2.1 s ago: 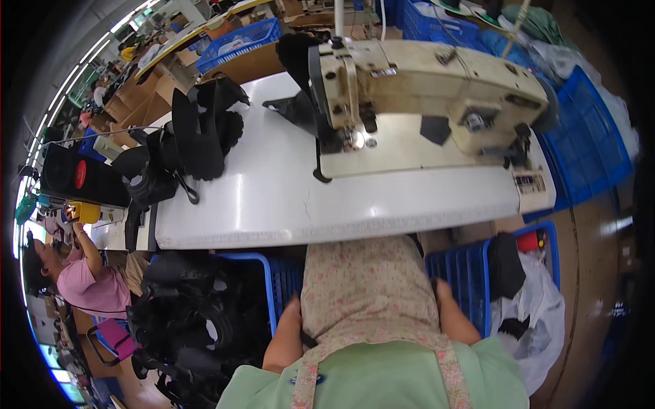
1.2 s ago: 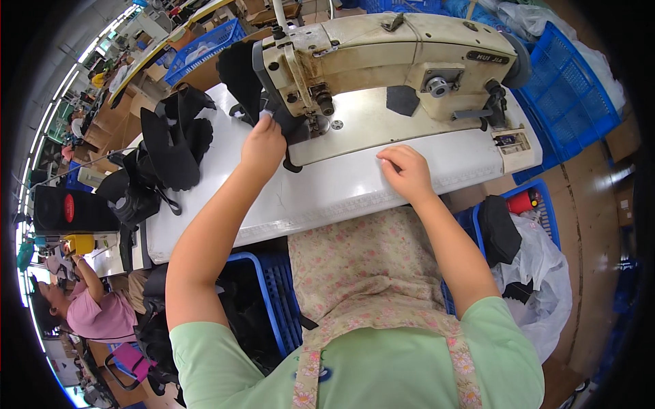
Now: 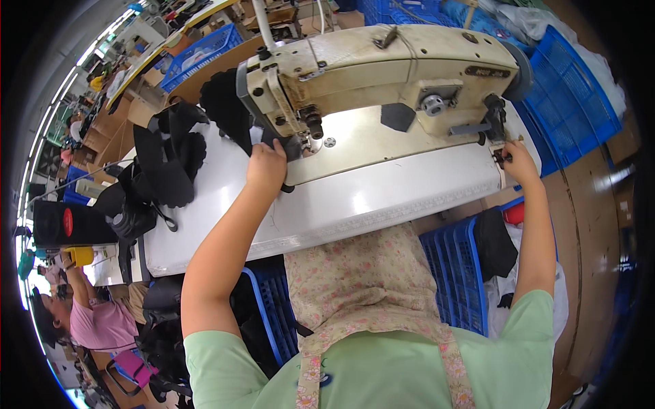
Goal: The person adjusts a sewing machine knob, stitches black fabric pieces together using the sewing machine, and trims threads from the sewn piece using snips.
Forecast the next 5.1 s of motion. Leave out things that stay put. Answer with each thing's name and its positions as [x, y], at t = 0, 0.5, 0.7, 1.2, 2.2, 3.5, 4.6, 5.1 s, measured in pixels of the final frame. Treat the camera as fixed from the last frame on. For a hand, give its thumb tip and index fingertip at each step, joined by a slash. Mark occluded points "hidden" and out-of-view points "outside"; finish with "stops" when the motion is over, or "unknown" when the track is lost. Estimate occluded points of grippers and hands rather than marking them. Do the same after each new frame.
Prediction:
black sewn shoe upper: [233, 110] [222, 122] [220, 120] [217, 124] [223, 120] [217, 123] [194, 192] [199, 213]
black thread snips: [501, 157] [499, 122] [550, 98] [539, 70] [541, 88] [259, 149] [242, 223] [223, 239]
left hand: [273, 159]/[274, 142] [269, 159]/[269, 143] [269, 156]/[271, 141] [268, 160]/[268, 147] [270, 156]/[270, 138] [246, 160]/[246, 158] [261, 258]/[244, 226] [244, 251]/[204, 226]
right hand: [509, 162]/[507, 155] [497, 135]/[497, 127] [537, 90]/[536, 88] [527, 60]/[525, 69] [531, 78]/[530, 83] [275, 157]/[274, 152] [254, 231]/[244, 206] [246, 240]/[231, 218]

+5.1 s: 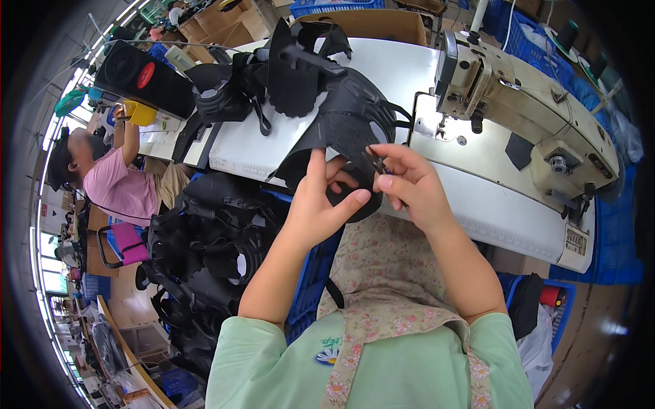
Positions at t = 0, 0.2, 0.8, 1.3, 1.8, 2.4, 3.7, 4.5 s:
black sewn shoe upper: [340, 128] [345, 137] [346, 139] [359, 147] [350, 145] [347, 143] stops
black thread snips: [377, 164] [395, 147] [346, 193] [320, 295] [346, 303] [347, 301] [361, 303] [371, 308]
left hand: [363, 189]/[332, 143] [378, 173]/[366, 154] [362, 190]/[354, 175] [324, 198]/[310, 164] [288, 196]/[282, 159] [285, 195]/[278, 160] [291, 197]/[281, 157] [288, 203]/[273, 161]
right hand: [382, 179]/[371, 151] [389, 156]/[383, 126] [370, 197]/[342, 180] [348, 296]/[306, 297] [365, 301]/[338, 304] [367, 296]/[345, 299] [378, 305]/[360, 290] [387, 309]/[368, 294]

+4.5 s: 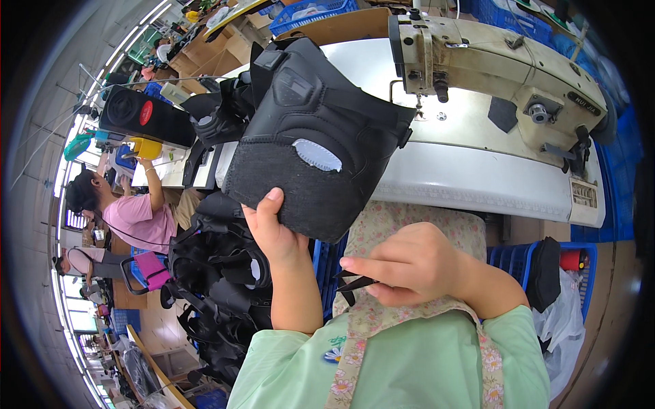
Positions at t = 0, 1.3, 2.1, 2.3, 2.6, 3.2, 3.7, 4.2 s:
black sewn shoe upper: [314, 133] [299, 135] [290, 136] [293, 135] [286, 139] [290, 137] [290, 139] [284, 134]
black thread snips: [358, 280] [588, 145] [580, 140] [586, 145] [584, 143] [585, 143] [584, 147] [581, 149]
left hand: [273, 195]/[258, 163] [238, 174]/[253, 155] [234, 183]/[247, 161] [238, 183]/[247, 162] [232, 191]/[241, 168] [235, 188]/[243, 167] [239, 181]/[246, 161] [229, 171]/[237, 157]
right hand: [377, 282]/[350, 264] [576, 128]/[578, 139] [570, 127]/[576, 135] [575, 131]/[581, 142] stops

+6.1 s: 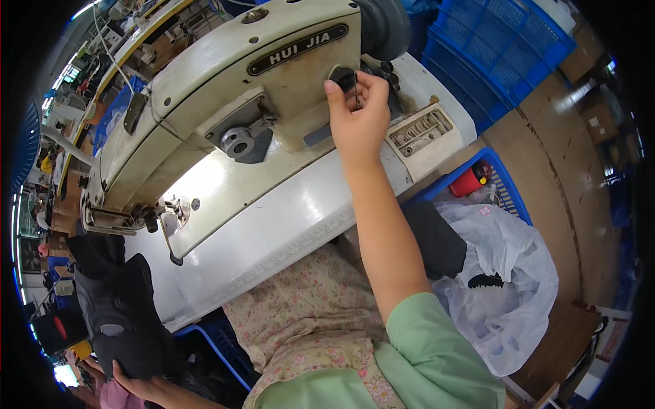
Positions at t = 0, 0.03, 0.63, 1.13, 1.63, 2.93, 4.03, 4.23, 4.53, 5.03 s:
black sewn shoe upper: [121, 309] [121, 309] [121, 310] [120, 311] [119, 310] [120, 306] [118, 326] [118, 327] [120, 326] [121, 321]
black thread snips: [357, 98] [358, 100] [359, 89] [358, 94] [361, 93] [356, 87] [383, 64] [384, 63] [387, 61] [389, 58]
left hand: [114, 363]/[109, 349] [114, 362]/[109, 349] [116, 362]/[106, 355] [116, 364]/[106, 357] [116, 363]/[106, 355] [115, 360]/[115, 342] [157, 368]/[130, 346] [156, 368]/[130, 346] [161, 362]/[137, 344] [169, 352]/[157, 340]
right hand: [323, 86]/[350, 79] [323, 85]/[351, 79] [327, 82]/[354, 81] [325, 88]/[353, 72] [326, 85]/[354, 76] [327, 81]/[354, 74] [362, 64]/[380, 59] [363, 63]/[382, 56] [365, 61]/[384, 54] [368, 59]/[386, 54]

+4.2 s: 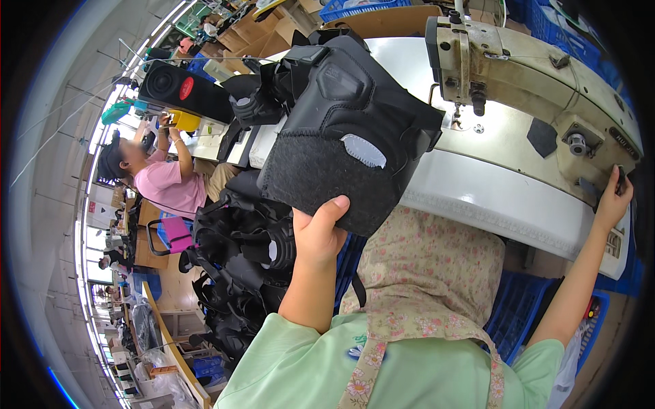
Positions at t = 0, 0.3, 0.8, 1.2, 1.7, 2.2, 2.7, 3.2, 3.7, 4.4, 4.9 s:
black sewn shoe upper: [348, 131] [345, 132] [340, 131] [336, 132] [354, 161] [360, 160] [362, 158] [366, 160] [366, 160] [360, 152] [357, 146]
left hand: [343, 203]/[330, 158] [351, 204]/[340, 164] [362, 204]/[362, 182] [358, 205]/[352, 178] [282, 199]/[302, 163] [282, 190]/[304, 159] [286, 189]/[308, 160] [289, 188]/[312, 160] [290, 189]/[313, 162] [302, 199]/[317, 164] [325, 206]/[318, 160]

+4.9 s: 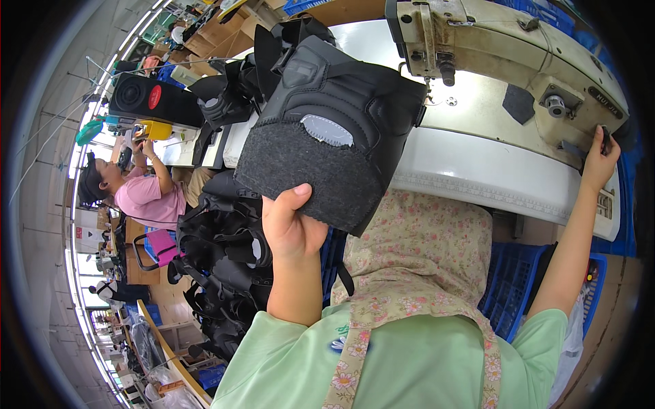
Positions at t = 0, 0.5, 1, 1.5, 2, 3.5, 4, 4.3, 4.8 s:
black sewn shoe upper: [327, 128] [326, 122] [326, 122] [326, 121] hidden [320, 120] [317, 120] stops

